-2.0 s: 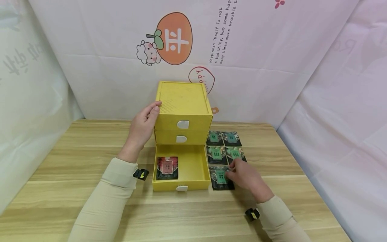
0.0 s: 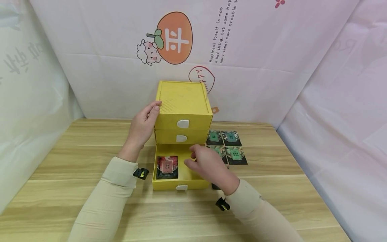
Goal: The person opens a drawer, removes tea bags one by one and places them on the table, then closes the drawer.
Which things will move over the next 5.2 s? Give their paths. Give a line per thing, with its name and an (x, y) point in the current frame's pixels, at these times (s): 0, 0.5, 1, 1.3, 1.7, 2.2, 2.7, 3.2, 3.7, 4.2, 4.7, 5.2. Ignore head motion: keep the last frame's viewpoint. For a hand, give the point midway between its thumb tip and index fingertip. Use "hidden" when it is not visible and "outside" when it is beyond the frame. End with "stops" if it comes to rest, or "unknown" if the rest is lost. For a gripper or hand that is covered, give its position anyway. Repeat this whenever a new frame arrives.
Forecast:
red and black tea bag: (167, 167) (167, 167) (167, 167) (167, 167) (167, 167) (167, 168) (166, 168) (166, 167) (167, 167) (170, 163) (174, 161) (181, 158)
right hand: (191, 157) (185, 158) (182, 160) (181, 163) (180, 163) (177, 164) (175, 164) (173, 168) (172, 167) (179, 163) (185, 162) (191, 159)

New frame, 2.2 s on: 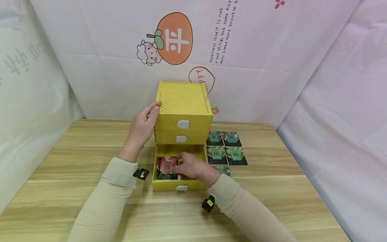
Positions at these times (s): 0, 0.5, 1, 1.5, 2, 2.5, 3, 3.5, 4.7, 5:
red and black tea bag: (167, 168) (166, 168) (166, 168) (167, 167) (170, 163) (174, 161) (181, 158) (189, 154) (217, 148) (222, 150)
right hand: (177, 164) (175, 165) (173, 169) (172, 167) (179, 163) (185, 162) (191, 159) (200, 155) (229, 149) (234, 150)

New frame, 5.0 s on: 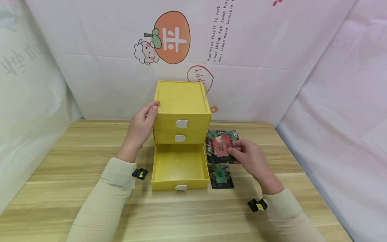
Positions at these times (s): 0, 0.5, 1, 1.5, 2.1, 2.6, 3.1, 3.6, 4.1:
red and black tea bag: (221, 149) (233, 155) (239, 164) (242, 172) (243, 176) stops
right hand: (233, 149) (242, 153) (249, 164) (252, 171) (254, 177) (255, 181) (255, 182) (255, 182) (253, 175)

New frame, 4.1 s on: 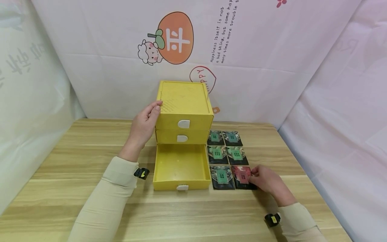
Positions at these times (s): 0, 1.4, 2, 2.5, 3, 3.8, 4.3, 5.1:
right hand: (255, 176) (216, 163) (190, 176) (177, 189) (178, 190) (178, 185) (177, 186) (187, 188)

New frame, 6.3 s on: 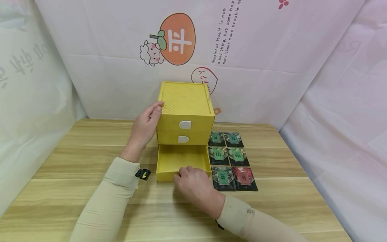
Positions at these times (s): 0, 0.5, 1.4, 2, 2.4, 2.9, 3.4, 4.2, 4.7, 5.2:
yellow drawer with white handle: (184, 162) (184, 159) (183, 155) (183, 153) (183, 152) stops
right hand: (190, 179) (186, 175) (188, 167) (186, 160) (185, 157) (185, 154) stops

